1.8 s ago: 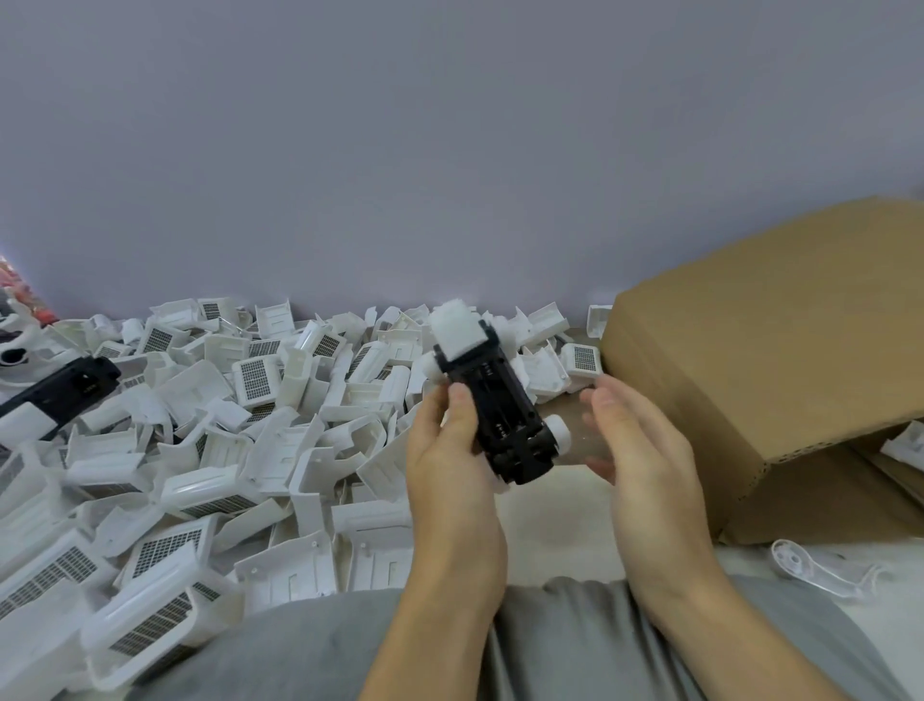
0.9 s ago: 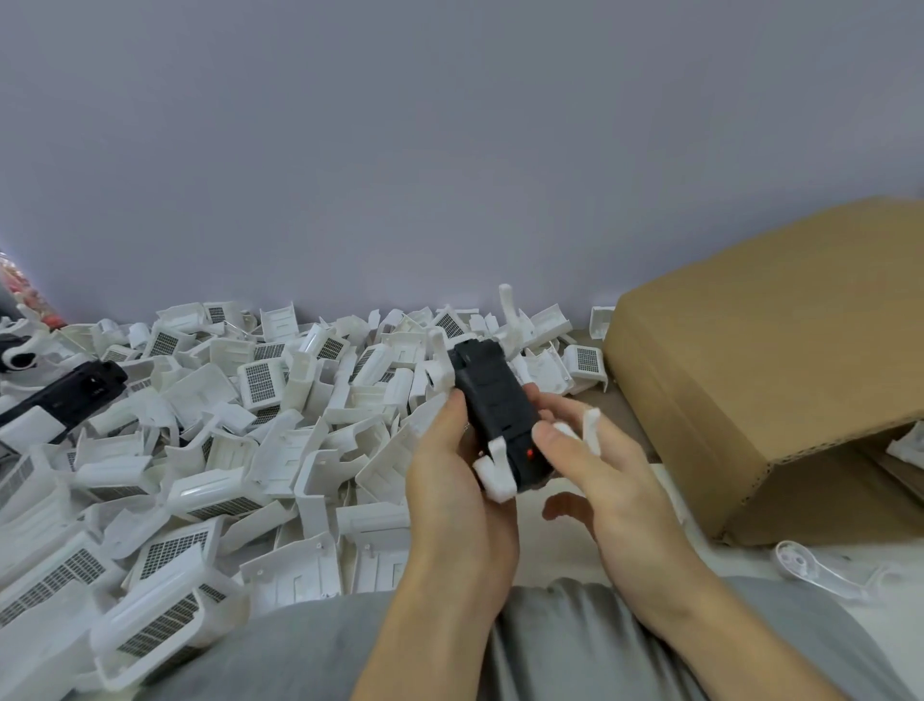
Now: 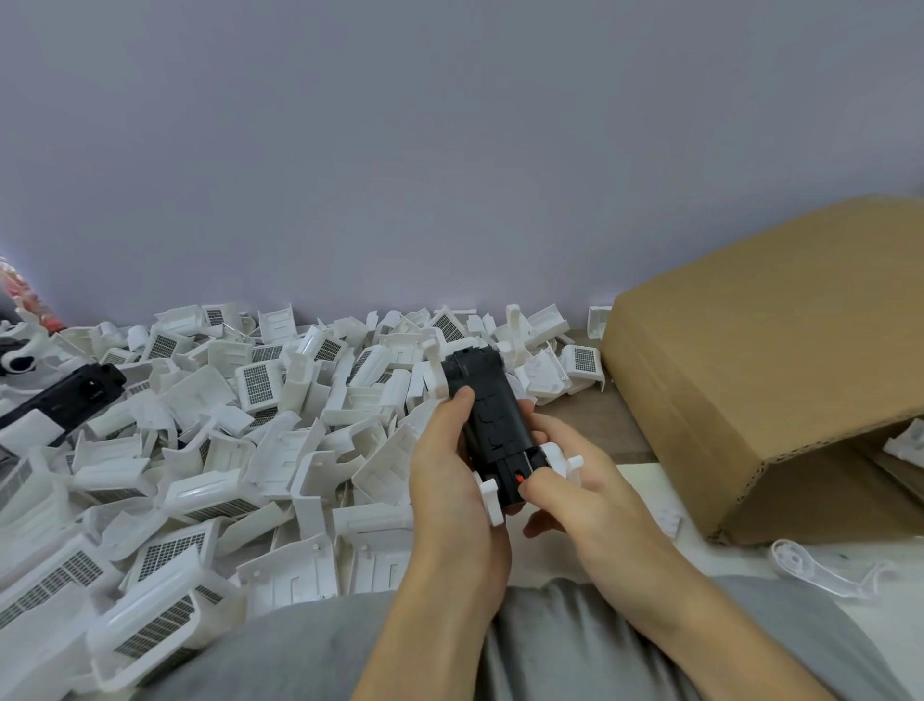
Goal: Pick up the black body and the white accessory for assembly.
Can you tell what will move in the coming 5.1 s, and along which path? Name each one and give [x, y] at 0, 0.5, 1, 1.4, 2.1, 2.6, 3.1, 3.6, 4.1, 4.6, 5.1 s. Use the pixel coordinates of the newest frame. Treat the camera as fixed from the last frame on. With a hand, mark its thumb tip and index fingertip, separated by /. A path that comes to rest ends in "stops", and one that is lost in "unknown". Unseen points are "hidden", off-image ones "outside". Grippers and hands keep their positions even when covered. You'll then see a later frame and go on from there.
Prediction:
black toy body with white legs: [492, 419] [493, 417] [494, 418] [492, 418] [491, 420] [489, 417] [491, 419] [492, 419] [491, 416] [459, 400] [522, 387]
left hand: [474, 392]/[512, 395] [476, 389]/[520, 396] [481, 389]/[513, 393] [474, 389]/[509, 392] [475, 391]/[511, 395] [483, 388]/[518, 393] [473, 387]/[510, 394] [475, 385]/[521, 398] [472, 384]/[514, 397] [454, 393]/[461, 373] [508, 371]/[532, 390]
right hand: [517, 483]/[486, 408] [509, 472]/[485, 402] [518, 490]/[490, 403] [508, 470]/[487, 398] [515, 487]/[487, 400] [516, 481]/[493, 406] [512, 472]/[487, 398] [518, 489]/[488, 405] [507, 448]/[497, 399] [535, 445]/[545, 350] [599, 379]/[532, 414]

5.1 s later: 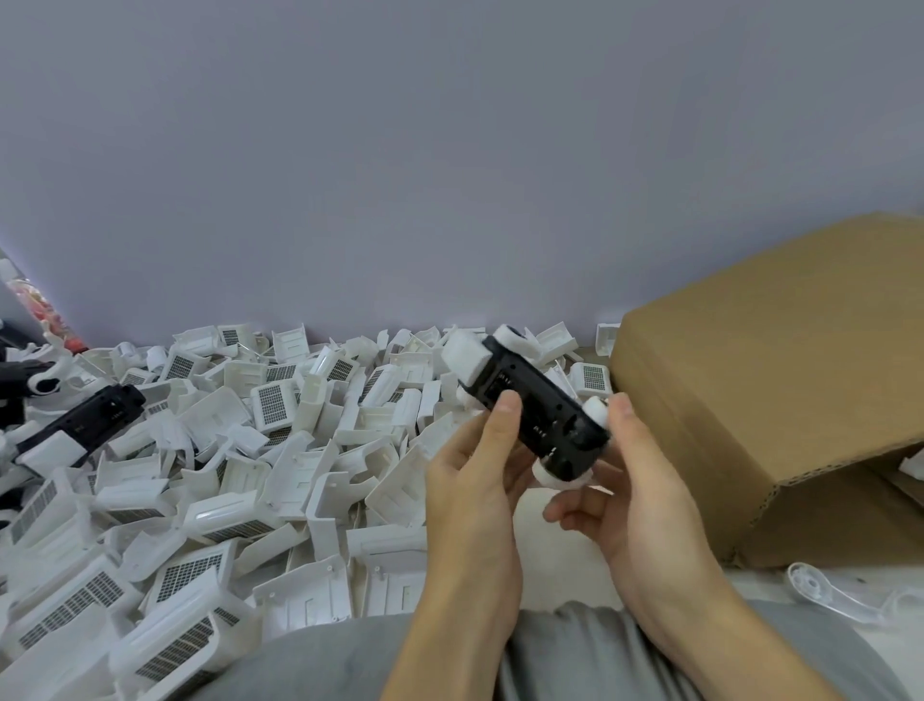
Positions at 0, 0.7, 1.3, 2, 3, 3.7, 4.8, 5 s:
black toy body with white legs: [531, 409] [474, 431] [463, 433] [479, 431] [515, 429] [526, 445] [556, 445] [547, 454]
white grille cover: hidden hidden hidden hidden [561, 438] [560, 405] [556, 452] [546, 460]
left hand: [518, 395]/[541, 412] [501, 389]/[504, 412] [476, 395]/[484, 414] [499, 399]/[506, 414] [536, 403]/[539, 387] [493, 401]/[539, 397] [537, 404]/[578, 424] [531, 398]/[570, 429]
right hand: [608, 402]/[542, 436] [548, 418]/[497, 490] [601, 431]/[551, 487] [523, 377]/[531, 390] [592, 404]/[565, 393] [553, 405]/[562, 375] [565, 394]/[519, 418] [550, 405]/[521, 431]

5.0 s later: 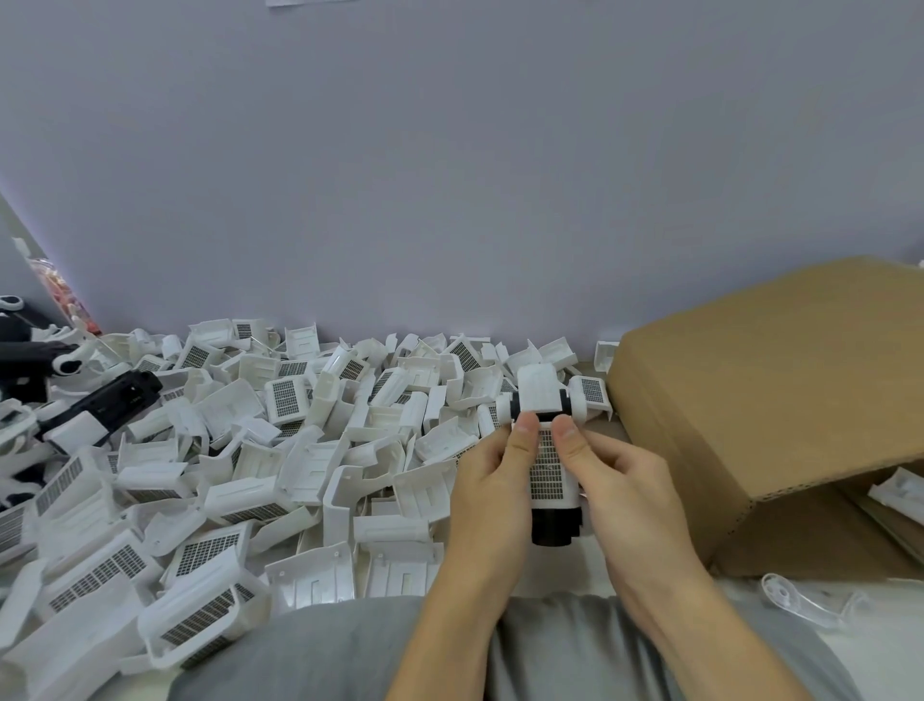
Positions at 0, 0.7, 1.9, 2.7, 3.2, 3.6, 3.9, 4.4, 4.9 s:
black toy body with white legs: [547, 460] [554, 456] [502, 419] [486, 453] [491, 449] [506, 425] [541, 419] [578, 442] [525, 475]
white grille cover: [546, 465] [552, 446] [498, 412] [482, 433] [470, 447] [497, 424] [541, 407] [583, 419] hidden
left hand: [535, 407]/[569, 438] [541, 422]/[567, 439] [475, 417]/[488, 408] [473, 408]/[487, 404] [504, 411]/[484, 401] [486, 426]/[466, 411] [498, 406]/[471, 413] [483, 384]/[512, 354] [465, 388]/[487, 409]
right hand: [553, 415]/[524, 437] [562, 414]/[528, 432] [544, 422]/[546, 422] [599, 420]/[586, 358] [605, 425]/[593, 387] [513, 457]/[515, 419] [526, 436]/[528, 425] [628, 424]/[598, 448] [551, 493]/[537, 456]

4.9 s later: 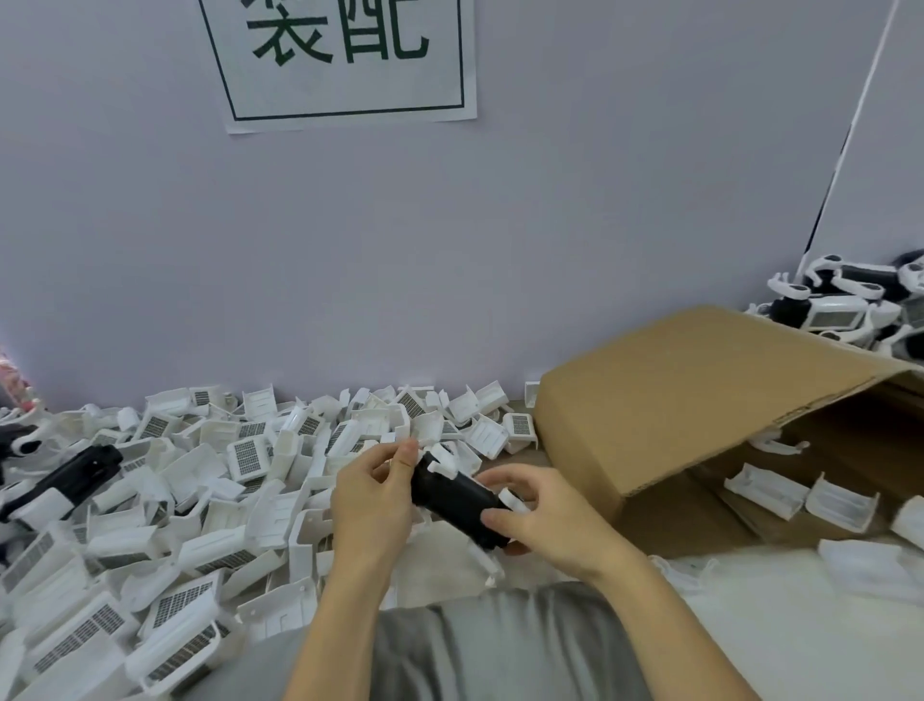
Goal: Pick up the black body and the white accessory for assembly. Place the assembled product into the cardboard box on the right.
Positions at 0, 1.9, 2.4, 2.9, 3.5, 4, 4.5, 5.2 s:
black toy body with white legs: hidden outside outside outside [242, 448] [392, 454] [419, 495] [418, 475]
left hand: [406, 432]/[425, 448] [325, 548]/[342, 533] outside outside [263, 406]/[292, 426] [417, 485]/[390, 453] [400, 474]/[392, 464] [398, 460]/[382, 453]

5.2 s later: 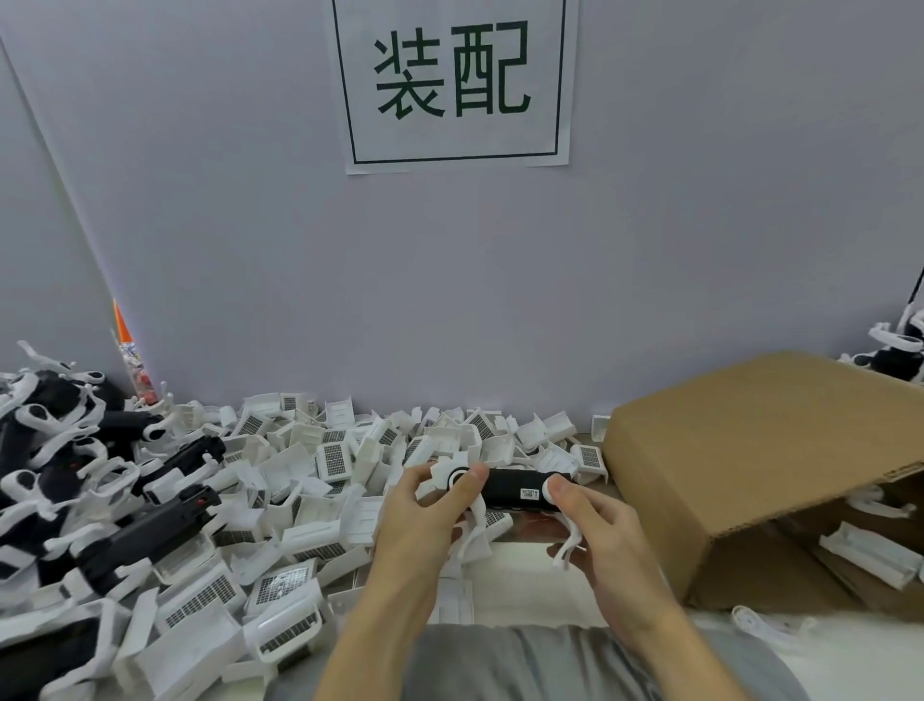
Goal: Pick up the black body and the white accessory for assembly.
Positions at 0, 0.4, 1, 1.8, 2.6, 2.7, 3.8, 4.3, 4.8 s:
black toy body with white legs: [511, 489] [511, 489] [513, 488] [493, 471] [547, 494] [546, 498] [476, 484] [459, 494] [469, 498]
left hand: [494, 473]/[467, 467] [488, 465]/[473, 463] [488, 468]/[473, 463] [472, 449]/[523, 467] [549, 521]/[559, 527] [565, 529]/[566, 521] [514, 477]/[482, 487] [452, 465]/[486, 477] [469, 478]/[486, 463]
right hand: [546, 477]/[522, 490] [543, 472]/[522, 493] [550, 475]/[518, 487] [483, 502]/[508, 458] [513, 476]/[537, 467] [507, 475]/[542, 462] [582, 470]/[568, 451] [511, 520]/[481, 495] [478, 533]/[469, 498]

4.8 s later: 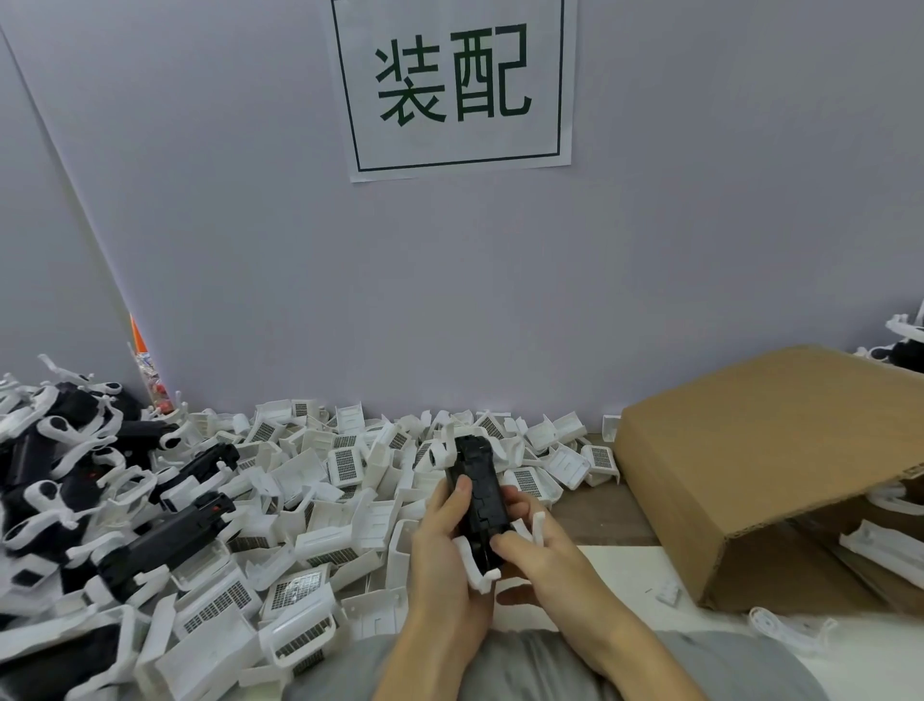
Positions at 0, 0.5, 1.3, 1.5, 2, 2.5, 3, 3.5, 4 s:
black toy body with white legs: [478, 502] [478, 503] [483, 506] [484, 507] [484, 506] [486, 508] [487, 508] [482, 507] [431, 487]
left hand: [478, 481]/[495, 466] [474, 484]/[495, 474] [487, 489]/[500, 479] [488, 489]/[501, 476] [489, 490]/[504, 475] [490, 492]/[503, 476] [490, 490]/[504, 474] [481, 487]/[499, 480] [417, 485]/[452, 467]
right hand: [488, 536]/[479, 501] [493, 552]/[475, 505] [490, 555]/[469, 516] [497, 561]/[478, 526] [501, 566]/[471, 522] [500, 574]/[465, 518] [506, 581]/[466, 520] [489, 562]/[463, 511] [560, 535]/[545, 518]

